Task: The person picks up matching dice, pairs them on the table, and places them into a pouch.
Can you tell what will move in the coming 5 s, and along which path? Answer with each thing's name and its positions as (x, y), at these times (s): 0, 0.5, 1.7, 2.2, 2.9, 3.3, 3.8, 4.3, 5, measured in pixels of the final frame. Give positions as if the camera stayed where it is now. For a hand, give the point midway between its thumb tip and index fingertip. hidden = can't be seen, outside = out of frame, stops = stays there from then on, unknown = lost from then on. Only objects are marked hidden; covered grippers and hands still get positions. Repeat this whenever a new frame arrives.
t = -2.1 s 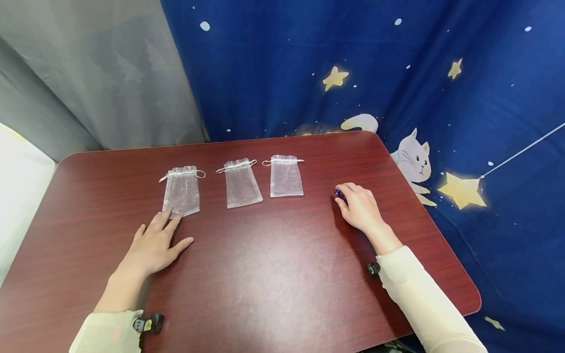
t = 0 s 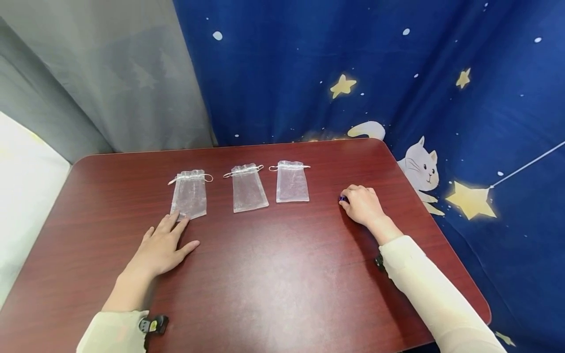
blue die: (343, 198) (332, 197) (296, 207) (284, 214) (266, 224) (258, 229) (247, 235) (236, 243) (236, 246)
right hand: (336, 199) (325, 199) (289, 209) (277, 216) (259, 226) (251, 231) (241, 238) (230, 245) (229, 249)

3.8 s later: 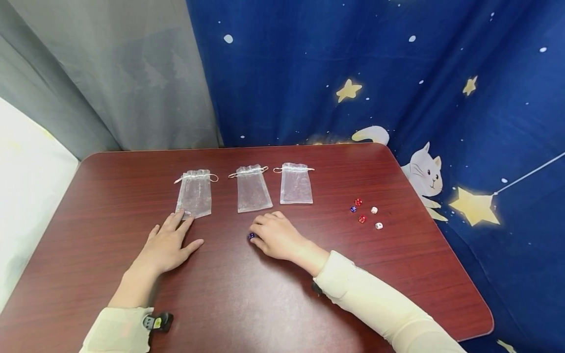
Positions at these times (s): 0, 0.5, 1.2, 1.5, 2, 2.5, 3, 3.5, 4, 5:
blue die: (252, 235) (240, 242) stops
right hand: (245, 237) (234, 245) (233, 248) (240, 240) (258, 231) (270, 228) (285, 226) (296, 224) (307, 219) (329, 209)

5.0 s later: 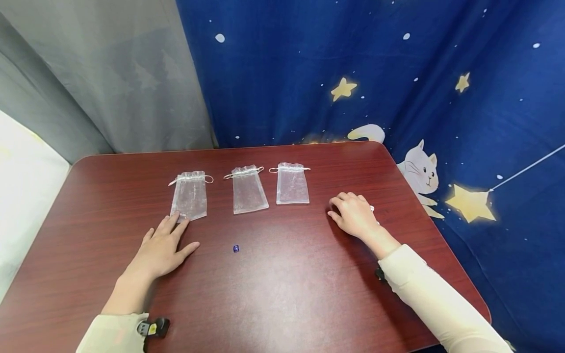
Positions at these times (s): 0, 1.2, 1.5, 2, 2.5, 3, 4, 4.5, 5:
blue die: hidden (351, 207) (351, 207) (349, 207) (337, 207) (327, 208) (311, 213) (303, 216) (293, 219)
right hand: (325, 209) (343, 207) (343, 208) (342, 209) (330, 208) (319, 209) (304, 215) (295, 217) (286, 221)

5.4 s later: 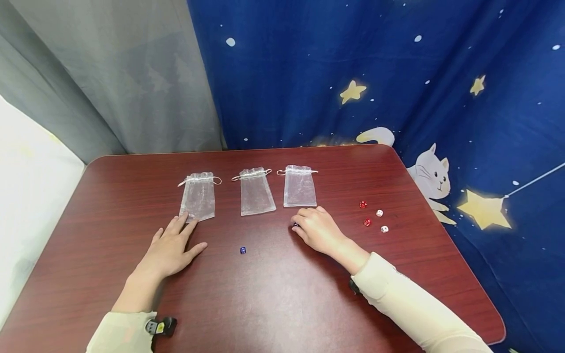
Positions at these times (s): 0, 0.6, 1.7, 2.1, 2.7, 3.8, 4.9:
blue die: (295, 225) (285, 229) (268, 240) (265, 243) (265, 246) stops
right hand: (287, 226) (277, 230) (260, 244) (257, 247) (257, 251) (256, 239) (248, 226)

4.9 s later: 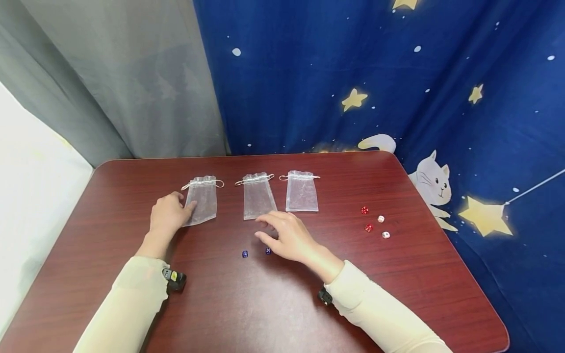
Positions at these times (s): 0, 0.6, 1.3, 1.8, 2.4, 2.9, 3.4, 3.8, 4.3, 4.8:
sheer white drawstring pouch: (201, 200) (203, 202) (211, 198) (221, 197) (231, 199) (240, 203) (251, 207) (254, 210) (254, 213) (250, 217)
left hand: (181, 201) (185, 207) (191, 203) (201, 202) (210, 204) (218, 208) (229, 212) (233, 212) (225, 196) (231, 203)
right hand: (251, 229) (253, 230) (256, 223) (258, 217) (262, 206) (263, 202) (263, 201) (263, 205) (263, 206) (260, 213)

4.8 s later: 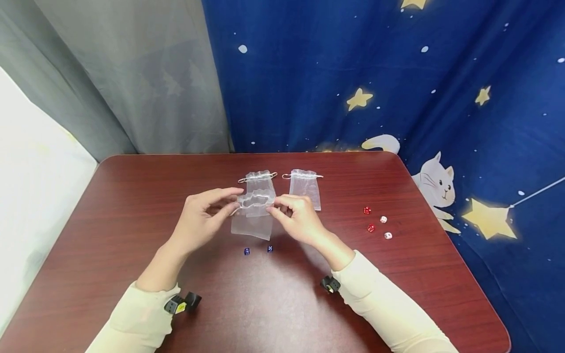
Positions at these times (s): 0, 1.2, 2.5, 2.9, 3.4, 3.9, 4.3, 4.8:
blue die: (247, 251) (247, 251) (247, 251) (247, 251) (246, 251) (246, 250) (245, 250) (247, 236)
sheer white drawstring pouch: (253, 215) (242, 208) (235, 208) stops
left hand: (235, 200) (218, 196) (213, 198) stops
right hand: (264, 211) (260, 210) (243, 238) (240, 246) (240, 250) (239, 254) (239, 254) (240, 238)

